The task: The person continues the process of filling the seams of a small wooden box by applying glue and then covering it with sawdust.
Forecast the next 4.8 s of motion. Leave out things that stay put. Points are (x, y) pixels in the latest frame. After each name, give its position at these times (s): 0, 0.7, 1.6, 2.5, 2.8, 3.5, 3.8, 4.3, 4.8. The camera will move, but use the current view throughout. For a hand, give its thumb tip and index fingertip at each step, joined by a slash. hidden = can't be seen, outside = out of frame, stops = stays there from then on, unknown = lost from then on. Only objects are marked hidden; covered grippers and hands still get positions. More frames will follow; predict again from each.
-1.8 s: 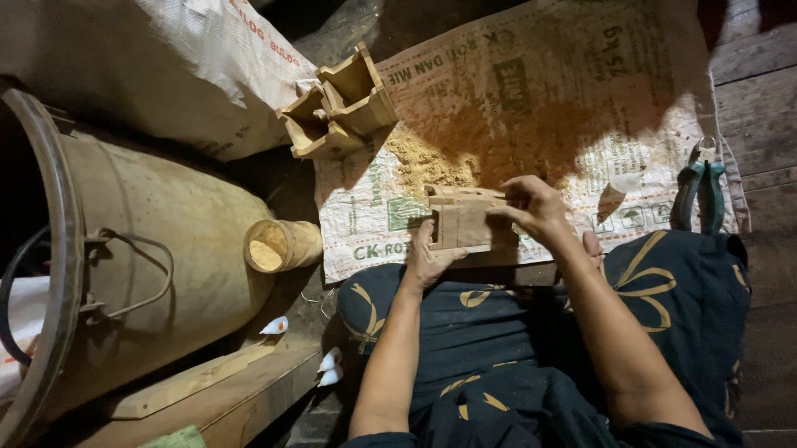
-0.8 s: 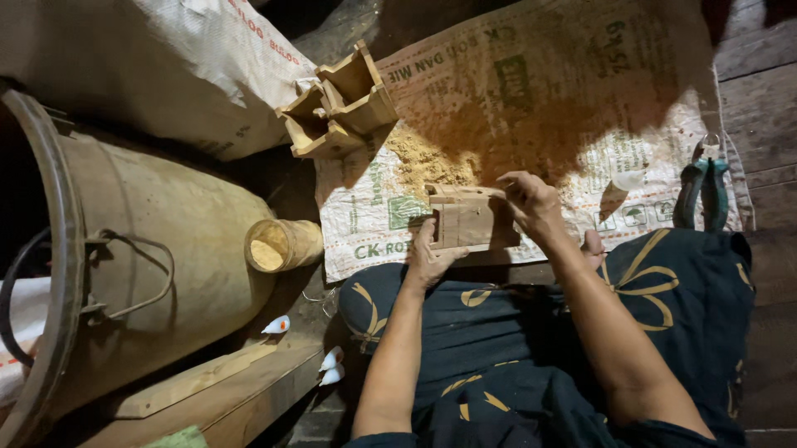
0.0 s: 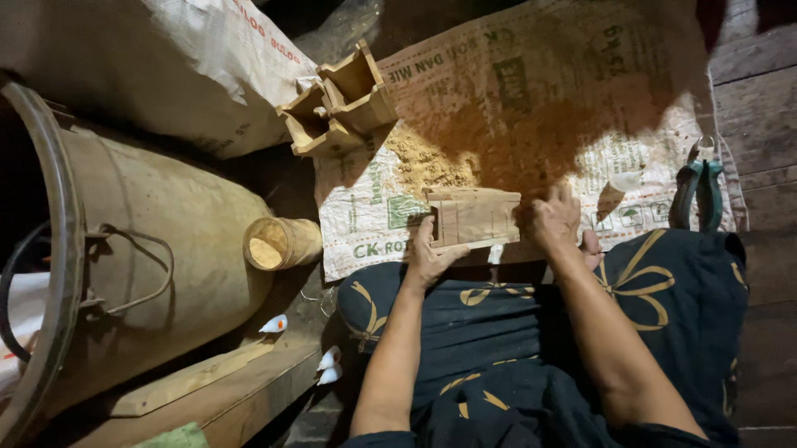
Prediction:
left hand: (463, 248)/(434, 218) (462, 249)/(434, 213) (453, 253)/(434, 215) (466, 251)/(434, 219) (464, 249)/(431, 219) (459, 243)/(446, 215) (448, 253)/(436, 218) (446, 251)/(441, 237) (456, 249)/(435, 216)
right hand: (534, 210)/(534, 209) (457, 224)/(465, 201) (449, 230)/(459, 200) (539, 191)/(541, 185) (534, 207)/(540, 199) (452, 205)/(454, 201) (449, 198)/(454, 188) (442, 207)/(447, 184) (475, 181)/(473, 170)

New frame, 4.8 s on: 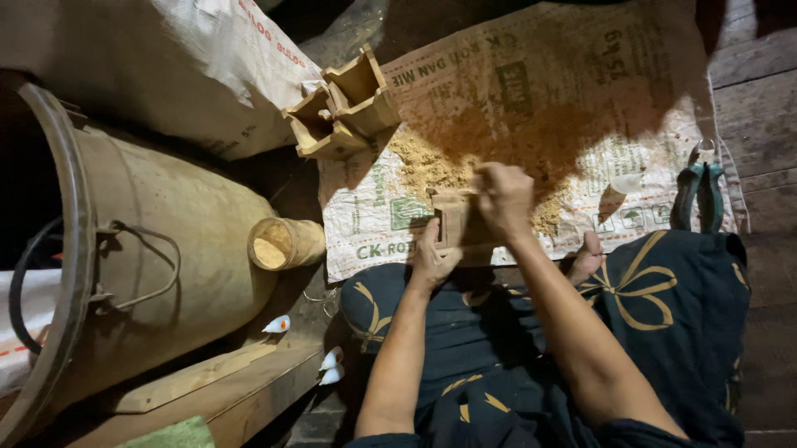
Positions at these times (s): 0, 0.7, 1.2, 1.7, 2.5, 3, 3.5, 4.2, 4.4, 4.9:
left hand: (458, 250)/(438, 218) (468, 249)/(433, 218) (468, 251)/(435, 220) (471, 251)/(436, 219) (450, 255)/(447, 233) (469, 249)/(437, 219) (470, 250)/(437, 218) (445, 252)/(440, 221) (445, 255)/(444, 241) (443, 254)/(440, 218)
right hand: (478, 183)/(475, 172) (501, 201)/(510, 191) (495, 192)/(499, 183) (482, 195)/(492, 182) (448, 201)/(451, 183) (539, 202)/(545, 186) (538, 193)/(545, 194) (453, 205)/(455, 191) (443, 205)/(451, 187) (455, 185)/(452, 179)

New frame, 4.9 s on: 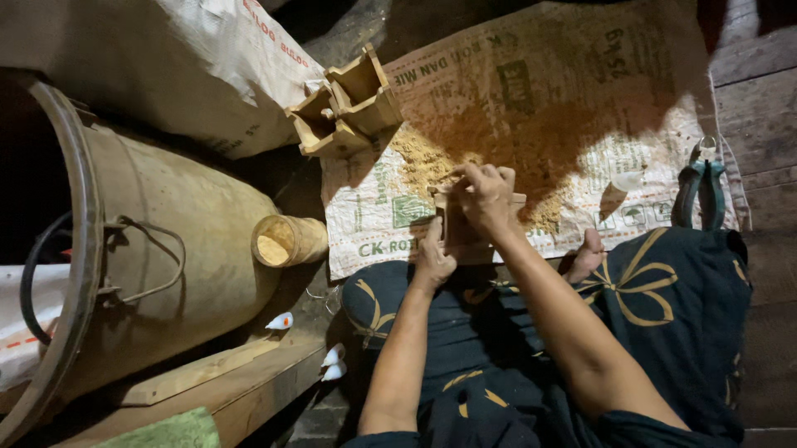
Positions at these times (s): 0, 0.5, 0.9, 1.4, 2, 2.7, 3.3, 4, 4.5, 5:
left hand: (445, 252)/(442, 217) (470, 247)/(440, 217) (470, 247)/(439, 218) (468, 246)/(440, 217) (471, 249)/(440, 219) (468, 247)/(436, 218) (470, 246)/(435, 216) (471, 247)/(435, 217) (468, 249)/(437, 219) (455, 257)/(439, 220)
right hand: (457, 183)/(454, 177) (515, 202)/(526, 185) (538, 209)/(537, 187) (542, 192)/(544, 193) (522, 185)/(524, 176) (534, 220)/(542, 204) (505, 191)/(511, 176) (490, 207)/(506, 175) (476, 196)/(481, 176) (460, 185)/(460, 174)

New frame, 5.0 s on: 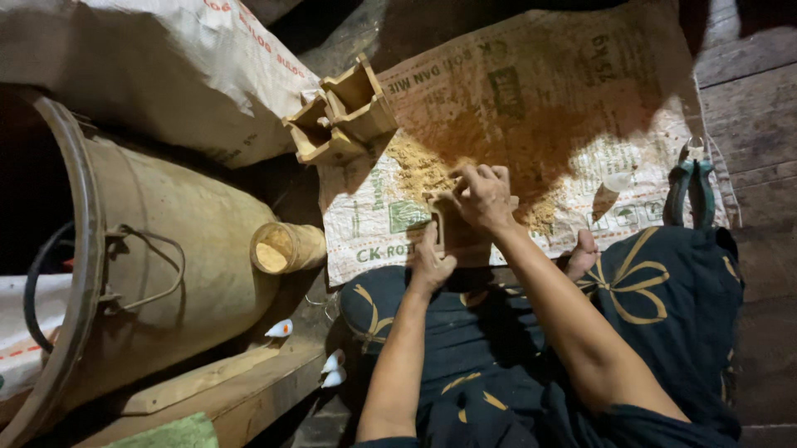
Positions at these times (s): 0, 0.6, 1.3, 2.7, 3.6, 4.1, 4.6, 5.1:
small white glue bottle: (616, 183) (616, 183) (609, 181) (437, 236) (434, 236) (438, 236) (445, 233) (457, 228)
left hand: (451, 258)/(435, 223) (465, 250)/(433, 222) (475, 256)/(440, 231) (469, 257)/(445, 239) (464, 253)/(446, 235) (463, 252)/(446, 237) (472, 254)/(438, 223) (471, 253)/(439, 227)
right hand: (453, 188)/(452, 176) (611, 189)/(634, 195) (596, 174)/(609, 176) (442, 243)/(439, 232) (444, 240)/(434, 235) (446, 239)/(437, 233) (454, 238)/(445, 232) (464, 234)/(456, 227)

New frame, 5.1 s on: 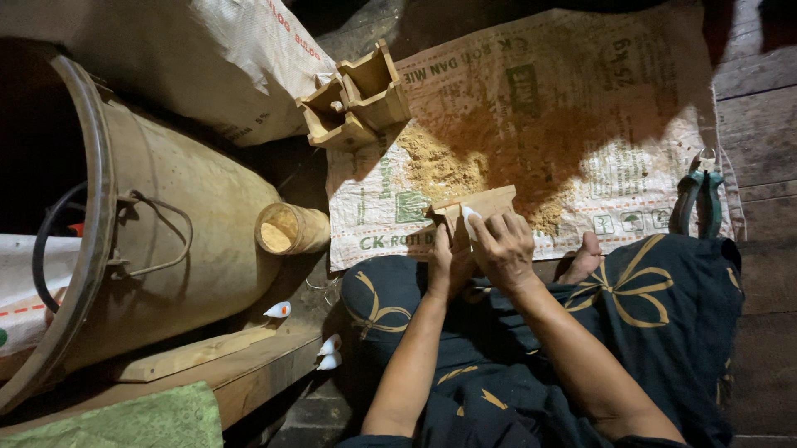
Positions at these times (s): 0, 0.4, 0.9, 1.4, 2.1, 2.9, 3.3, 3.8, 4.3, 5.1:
small wooden box: (474, 213) (473, 216) (474, 217) (475, 218) (476, 218) (481, 215) (474, 213) (459, 202) (424, 198) (428, 198)
small white glue bottle: (471, 220) (479, 219) (489, 216) (499, 213) (514, 211) (592, 175) (625, 172) (628, 174) (625, 176) (633, 173)
left hand: (478, 248)/(448, 220) (481, 247)/(447, 218) (480, 245)/(444, 220) (479, 246)/(447, 220) (485, 249)/(445, 222) (480, 251)/(445, 219) (476, 247)/(444, 214) (469, 234)/(444, 197) (424, 216)/(390, 199) (430, 220)/(417, 212)
right hand: (477, 228)/(470, 220) (482, 227)/(479, 217) (491, 225)/(490, 213) (500, 216)/(500, 212) (514, 210)/(515, 210) (581, 183)/(596, 181) (621, 179)/(636, 160) (623, 183)/(634, 169) (607, 185)/(634, 169) (632, 184)/(641, 166)

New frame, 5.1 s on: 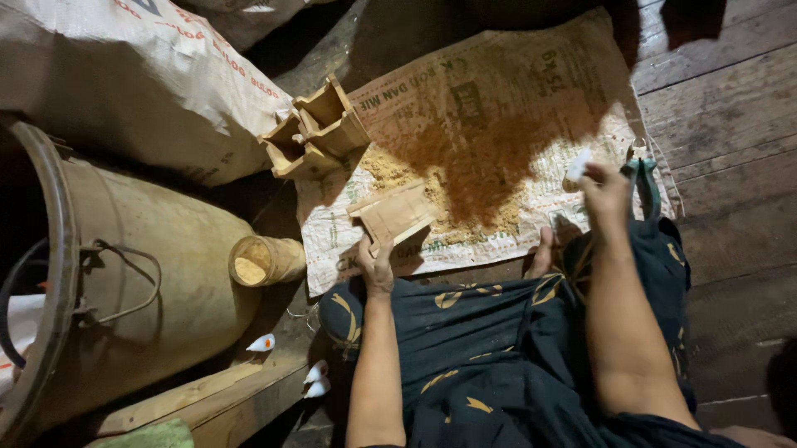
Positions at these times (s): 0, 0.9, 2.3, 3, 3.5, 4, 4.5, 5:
small wooden box: (394, 215) (414, 209) (430, 219) (431, 220) (422, 213) (421, 212) (413, 209) (421, 211)
left hand: (398, 236)/(385, 229) (402, 235)/(396, 229) (413, 238)/(405, 225) (410, 241)/(406, 231) (406, 238)/(400, 227) (407, 239)/(401, 229) (409, 236)/(395, 229) (414, 237)/(404, 228)
right hand: (578, 179)/(584, 162) (502, 215)/(503, 218) (460, 235)/(467, 211) (460, 231)/(468, 214) (496, 214)/(490, 216) (462, 213)/(466, 215) (444, 235)/(435, 217) (477, 214)/(474, 213)

